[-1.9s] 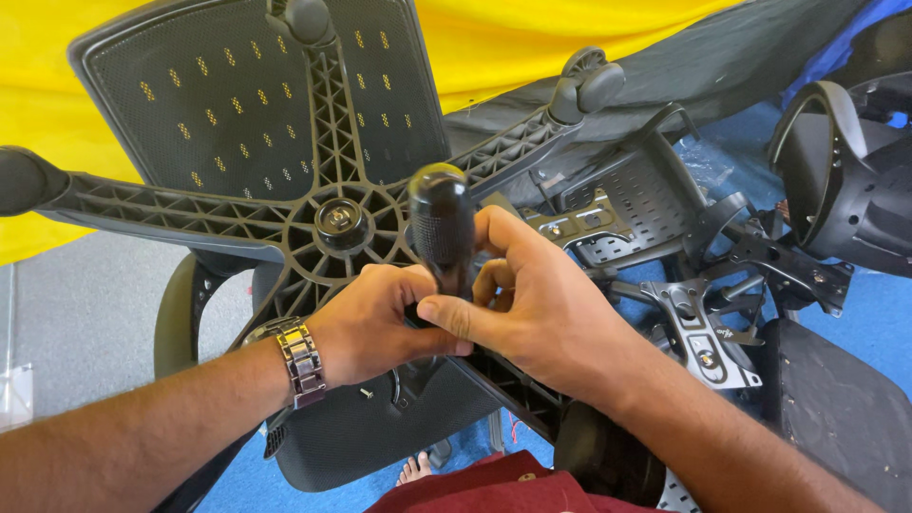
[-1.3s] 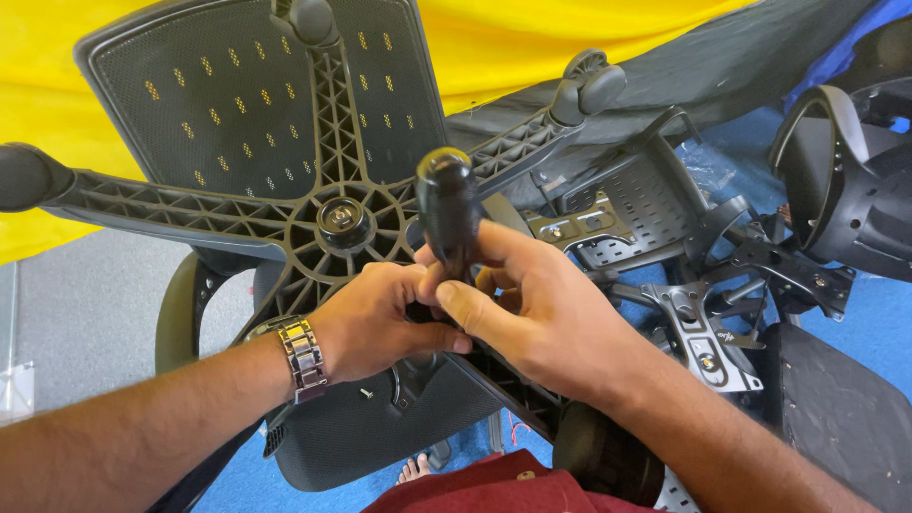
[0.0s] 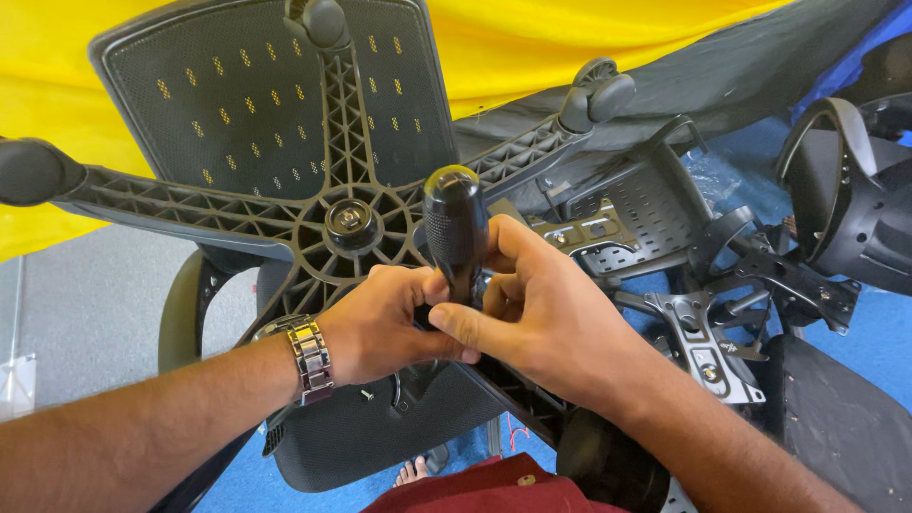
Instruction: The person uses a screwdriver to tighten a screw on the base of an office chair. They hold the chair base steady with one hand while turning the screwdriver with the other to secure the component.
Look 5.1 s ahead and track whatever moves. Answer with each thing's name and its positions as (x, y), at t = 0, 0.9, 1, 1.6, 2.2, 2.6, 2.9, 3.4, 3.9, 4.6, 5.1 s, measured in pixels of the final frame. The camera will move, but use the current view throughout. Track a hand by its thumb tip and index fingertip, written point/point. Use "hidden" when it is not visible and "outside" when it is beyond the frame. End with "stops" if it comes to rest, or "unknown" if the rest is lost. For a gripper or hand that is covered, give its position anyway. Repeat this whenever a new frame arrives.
black-handled screwdriver: (460, 265) (451, 261) (451, 259) (457, 256) (470, 255) (463, 257) (451, 248) (458, 251) (466, 249) stops
left hand: (474, 355)/(467, 333) (464, 353)/(445, 341) (469, 344)/(472, 334) (470, 353)/(476, 339) (468, 356)/(477, 331) stops
right hand: (445, 318)/(453, 277) (448, 317)/(466, 275) (442, 308)/(453, 264) (451, 300)/(430, 274) (452, 304)/(454, 257) (446, 300)/(453, 256) (452, 293)/(434, 264) (447, 290)/(430, 248) (450, 296)/(434, 255) (457, 304)/(454, 277) (448, 310)/(449, 261)

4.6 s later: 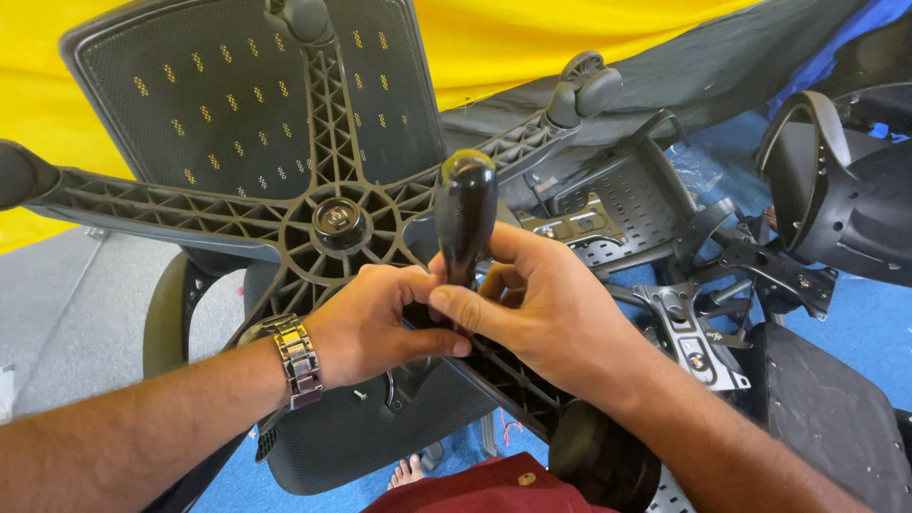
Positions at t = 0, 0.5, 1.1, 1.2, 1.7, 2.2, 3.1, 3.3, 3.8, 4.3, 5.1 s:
black-handled screwdriver: (462, 256) (458, 254) (453, 269) (446, 260) (443, 252) (446, 250) (444, 255) (454, 260) (446, 260) (463, 217) (442, 234)
left hand: (459, 352)/(462, 330) (462, 351)/(464, 330) (461, 351)/(464, 331) (461, 347)/(462, 334) (462, 348)/(466, 330) (463, 347)/(468, 336) (459, 355)/(459, 339) (455, 355)/(461, 338) (453, 352)/(458, 338) (421, 341)/(421, 309) (434, 321)/(421, 308)
right hand: (449, 303)/(445, 276) (440, 309)/(440, 260) (434, 314)/(439, 262) (444, 306)/(434, 275) (442, 292)/(431, 269) (441, 286)/(422, 260) (442, 292)/(425, 270) (439, 300)/(438, 270) (437, 311)/(438, 282) (438, 252)/(443, 217) (415, 265)/(414, 233)

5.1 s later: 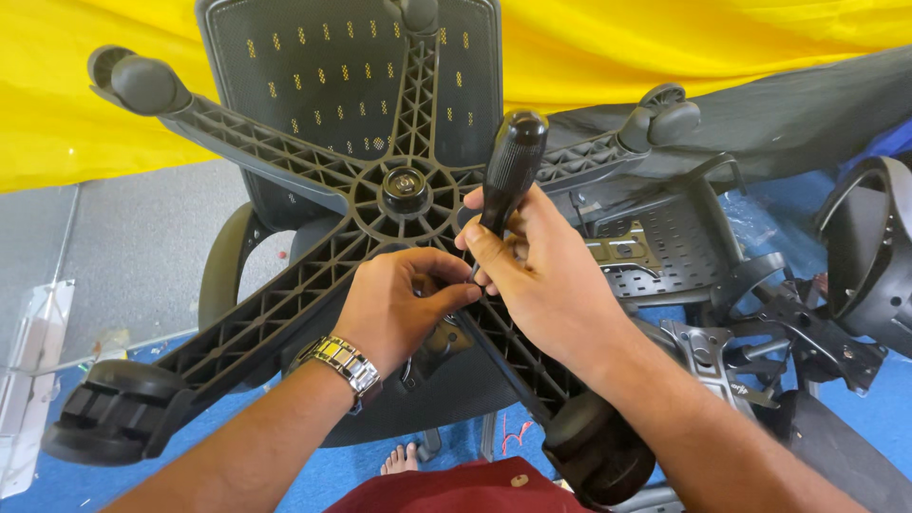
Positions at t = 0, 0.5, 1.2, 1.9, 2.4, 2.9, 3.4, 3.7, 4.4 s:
black-handled screwdriver: (497, 209) (484, 208) (477, 217) (463, 216) (465, 211) (480, 220) (458, 222) (446, 222) (448, 218)
left hand: (471, 296)/(459, 283) (478, 290)/(468, 287) (470, 290)/(470, 285) (468, 287)/(472, 282) (465, 286)/(471, 285) (466, 290)/(471, 293) stops
right hand: (468, 233)/(470, 206) (460, 240)/(464, 222) (460, 247)/(466, 218) (452, 244)/(437, 222) (452, 244)/(438, 220) (448, 248)/(444, 214) (438, 246)/(433, 220) (435, 257)/(444, 229) (441, 250)/(439, 223)

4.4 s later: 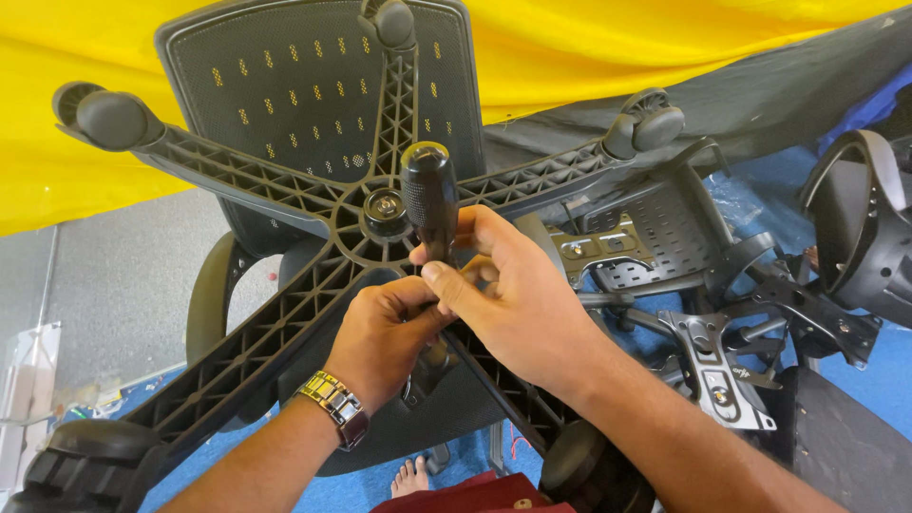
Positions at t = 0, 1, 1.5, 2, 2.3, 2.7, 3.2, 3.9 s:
black-handled screwdriver: (437, 238) (441, 230) (434, 232) (427, 238) (434, 237) (425, 251) (445, 244) (444, 237)
left hand: (456, 306)/(462, 311) (457, 302)/(461, 291) (456, 307)/(463, 296) (450, 313)/(457, 306) (454, 311)/(461, 304) (450, 307)/(454, 303) (451, 311)/(459, 305) (457, 309)/(460, 313)
right hand: (433, 271)/(429, 243) (430, 260)/(423, 241) (429, 261)/(415, 242) (421, 265)/(408, 244) (424, 269)/(424, 240) (414, 288)/(427, 254) (424, 272)/(438, 240) (420, 268)/(421, 260)

